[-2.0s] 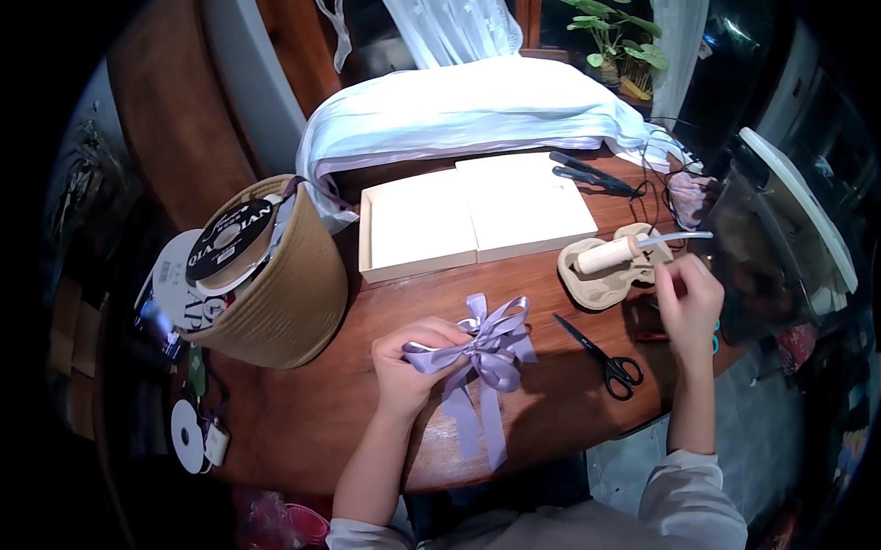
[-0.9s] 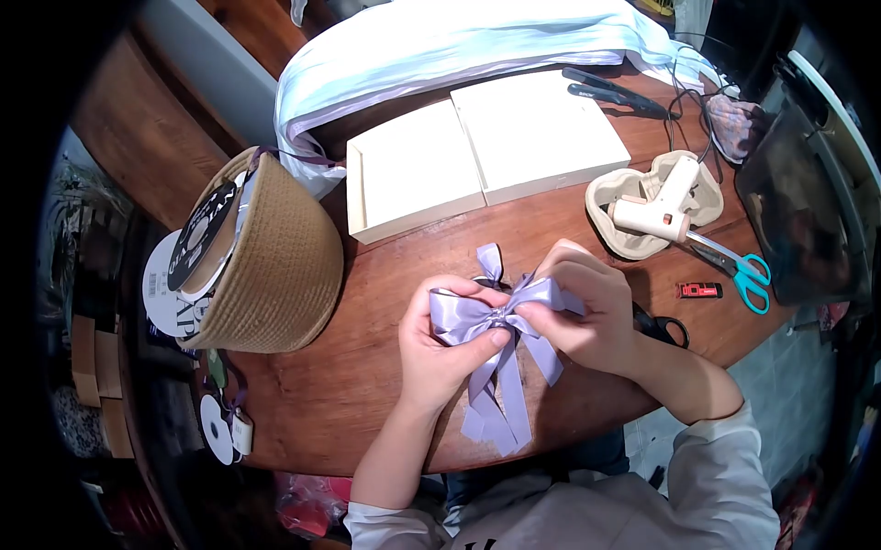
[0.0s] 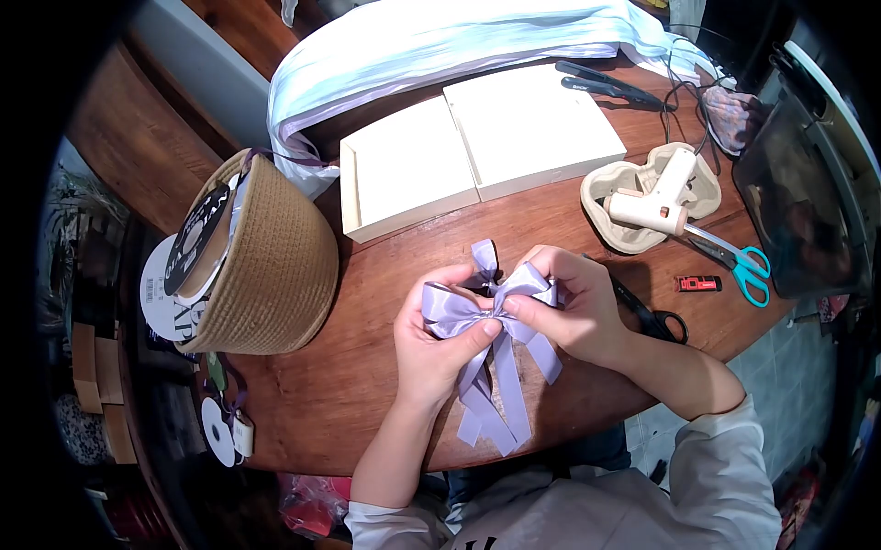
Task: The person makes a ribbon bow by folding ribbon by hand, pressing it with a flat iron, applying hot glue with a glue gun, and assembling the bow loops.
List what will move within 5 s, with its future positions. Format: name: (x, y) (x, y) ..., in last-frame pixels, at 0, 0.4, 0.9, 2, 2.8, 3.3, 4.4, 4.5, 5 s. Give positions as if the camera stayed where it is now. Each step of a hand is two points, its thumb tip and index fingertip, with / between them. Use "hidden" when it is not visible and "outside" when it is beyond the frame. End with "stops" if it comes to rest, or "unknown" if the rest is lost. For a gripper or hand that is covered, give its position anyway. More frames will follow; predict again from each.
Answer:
lavender satin ribbon bow: (493, 316) (490, 313) (488, 318) (497, 308) (514, 328) outside hidden hidden hidden
left hand: (501, 327)/(467, 268) (501, 323)/(481, 276) (494, 323)/(484, 307) (488, 312)/(482, 299) (485, 346)/(480, 343) outside unknown
right hand: (512, 305)/(521, 295) (518, 309)/(529, 300) (510, 315)/(512, 308) (514, 306)/(514, 293) (526, 331)/(528, 315) outside/(767, 403) unknown

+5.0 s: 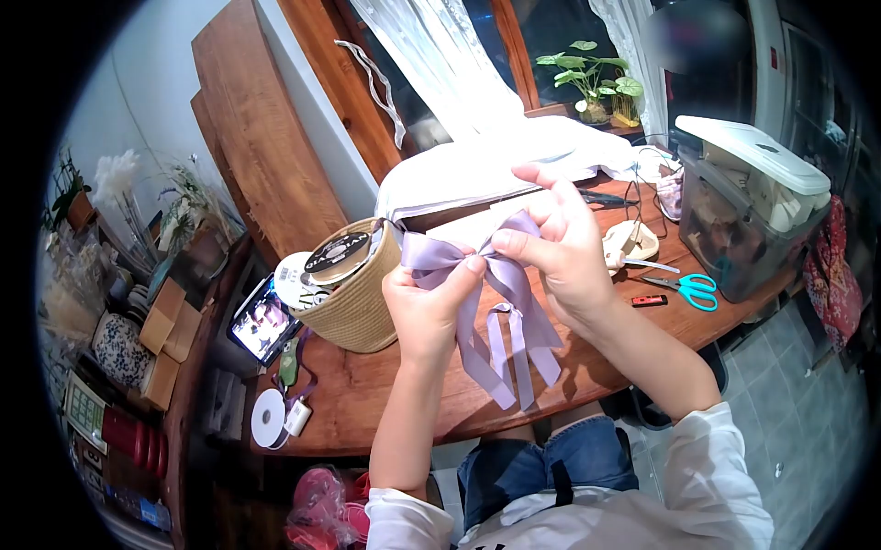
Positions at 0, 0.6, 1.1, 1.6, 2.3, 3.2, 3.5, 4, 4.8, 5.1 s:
lavender satin ribbon bow: (480, 258) (468, 295) (501, 370) (505, 400) (513, 360) (513, 332) (514, 336) (494, 335) (372, 455) (235, 502)
left hand: (478, 258)/(467, 247) (473, 304)/(459, 287) (508, 381)/(485, 359) (512, 409)/(497, 391) (511, 371)/(500, 355) (486, 349)/(483, 351) (484, 354)/(477, 356) (479, 342)/(466, 324) (340, 461)/(345, 445) (196, 506)/(197, 505)
right hand: (501, 232)/(516, 171) (681, 157)/(670, 163) (570, 366)/(580, 322) (525, 402)/(532, 352) (530, 355)/(543, 301) (517, 339)/(530, 289) (518, 344)/(532, 291) (509, 341)/(514, 291) (520, 310)/(527, 302) (515, 305)/(520, 305)

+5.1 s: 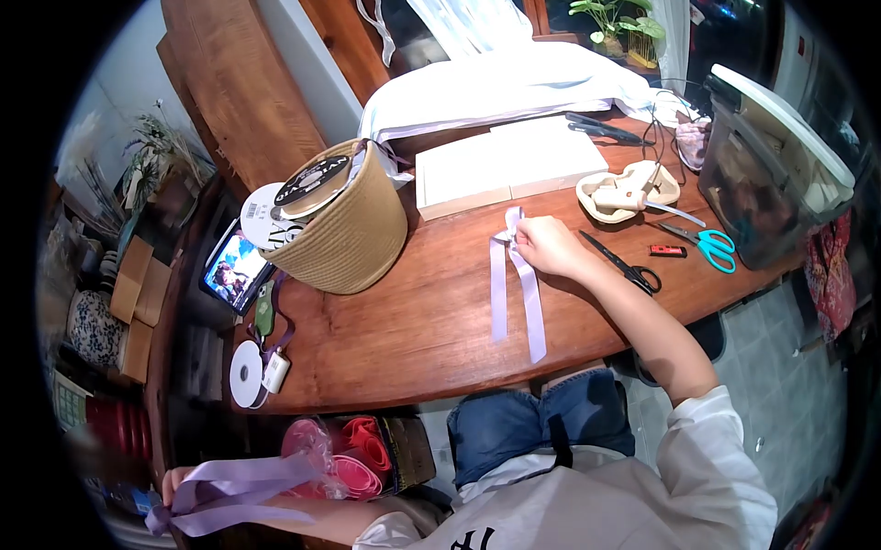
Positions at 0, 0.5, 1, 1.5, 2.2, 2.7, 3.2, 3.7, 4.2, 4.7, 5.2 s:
lavender satin ribbon bow: (213, 498) (338, 433) (454, 395) (488, 369) (489, 340) (477, 323) (481, 270) (493, 254) (451, 208) (449, 137) (385, 46)
lavender satin ribbon bow: (512, 239) (395, 336) (450, 371) (482, 293) (467, 319) (470, 306) (478, 253) (491, 238) (452, 188) (451, 117) (386, 24)
left hand: (176, 511)/(177, 510) (304, 425)/(321, 414) (452, 401)/(433, 375) (485, 383)/(469, 354) (486, 351)/(455, 325) (471, 323)/(447, 313) (478, 262)/(441, 251) (496, 253)/(478, 231) (444, 205)/(433, 194) (447, 136)/(430, 128) (382, 43)/(365, 46)
right hand: (523, 241)/(528, 241) (438, 327)/(438, 319) (496, 349)/(494, 333) (511, 293)/(510, 279) (508, 335)/(502, 321) (505, 320)/(495, 305) (495, 278)/(498, 215) (505, 261)/(505, 184) (526, 215)/(515, 211) (550, 188)/(545, 181) (533, 256)/(532, 234)

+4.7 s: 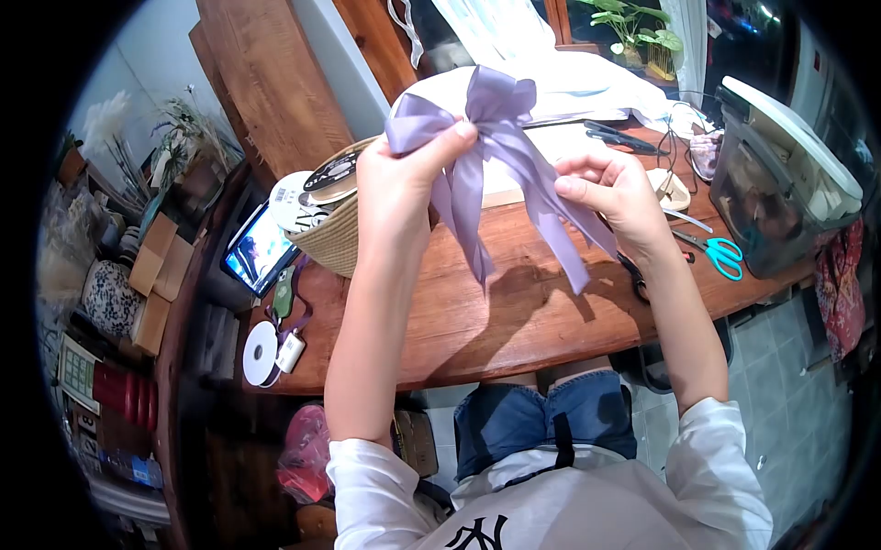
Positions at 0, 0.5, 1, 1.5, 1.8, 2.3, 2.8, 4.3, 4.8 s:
lavender satin ribbon bow: (472, 132) (421, 51) (476, 85) (492, 149) (532, 262) (546, 350) (554, 354) (544, 280) (550, 299)
lavender satin ribbon bow: (475, 114) (423, 33) (478, 68) (494, 131) (532, 252) (548, 337) (553, 339) (541, 269) (550, 287)
left hand: (471, 130)/(456, 123) (419, 49)/(404, 49) (479, 80)/(462, 75) (489, 153)/(473, 138) (539, 272)/(520, 245) (550, 359)/(526, 333) (558, 361)/(536, 333) (543, 288)/(528, 265) (548, 311)/(528, 281)
right hand: (560, 181)/(556, 175) (543, 241)/(543, 222) (523, 142)/(505, 149) (584, 184)/(604, 108) (556, 268)/(557, 245) (574, 348)/(571, 335) (576, 357)/(573, 341) (557, 279)/(557, 266) (565, 302)/(572, 284)

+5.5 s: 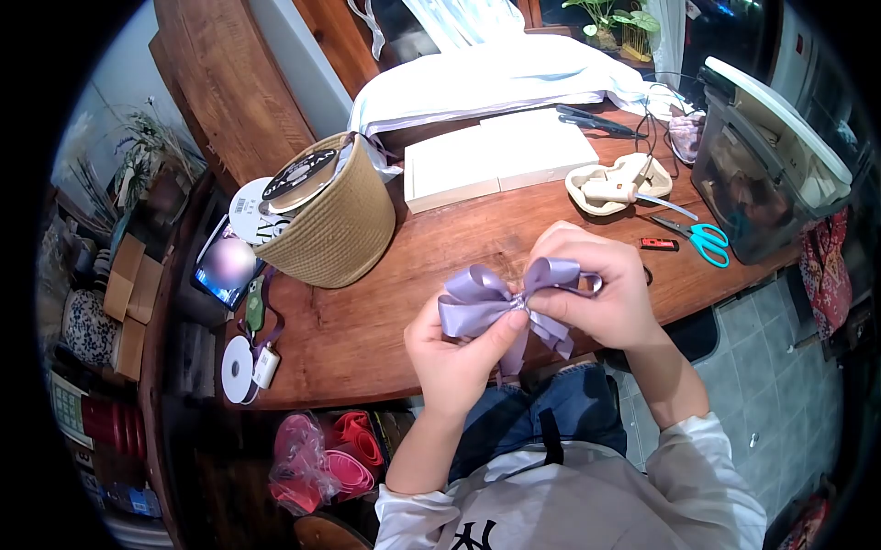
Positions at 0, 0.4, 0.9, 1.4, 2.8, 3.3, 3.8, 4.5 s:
lavender satin ribbon bow: (519, 304) (511, 267) (508, 255) (508, 255) (522, 225) (512, 221) (494, 204) (469, 201)
lavender satin ribbon bow: (518, 293) (508, 251) (506, 239) (504, 238) (519, 207) (509, 204) (490, 186) (471, 184)
left hand: (520, 310)/(498, 286) (505, 269)/(487, 253) (509, 257)/(490, 239) (510, 257)/(489, 234) (516, 235)/(497, 207) (514, 226)/(495, 205) (495, 206)/(481, 192) (459, 199)/(452, 192)
right hand: (534, 303)/(537, 286) (532, 255)/(523, 237) (523, 254)/(522, 239) (520, 254)/(521, 239) (547, 216)/(540, 197) (533, 221)/(527, 201) (515, 201)/(500, 174) (530, 196)/(522, 195)

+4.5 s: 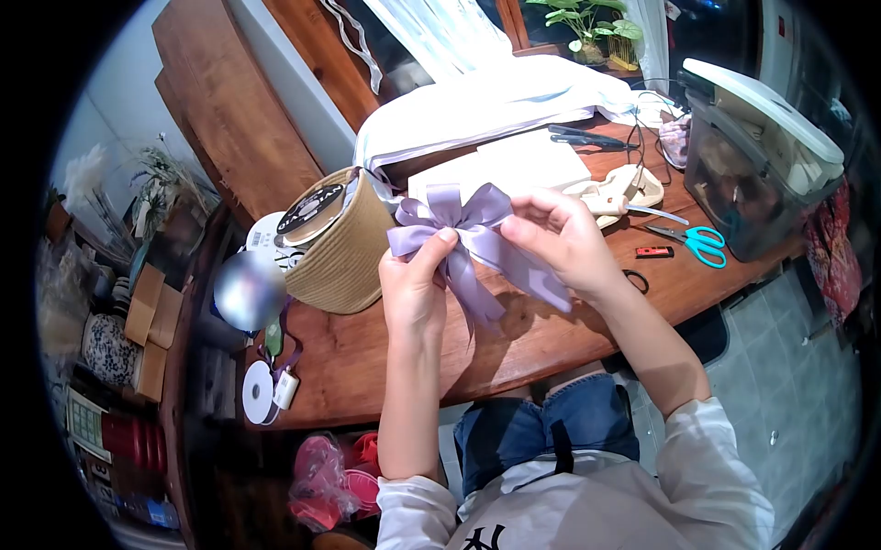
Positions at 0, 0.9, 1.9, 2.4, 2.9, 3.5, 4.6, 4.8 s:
lavender satin ribbon bow: (456, 231) (470, 265) (529, 339) (517, 313) (502, 283) (501, 267) (506, 272) (507, 271)
lavender satin ribbon bow: (456, 216) (467, 252) (529, 326) (523, 300) (509, 273) (504, 257) stops
cream hot glue gun: (608, 202) (608, 202) (608, 202) (605, 200) (601, 159) (571, 240) (563, 249) (563, 247)
left hand: (447, 229)/(442, 224) (475, 270)/(459, 255) (530, 348)/(506, 334) (518, 331)/(474, 274) (502, 289)/(483, 266) (501, 274)/(485, 258) (507, 278)/(490, 264) (508, 278)/(491, 263)
right hand: (507, 222)/(502, 221) (521, 265)/(506, 237) (561, 357)/(549, 333) (634, 183)/(610, 176) (617, 172)/(610, 160) (566, 244)/(554, 230) (562, 250)/(556, 239) (561, 250)/(557, 238)

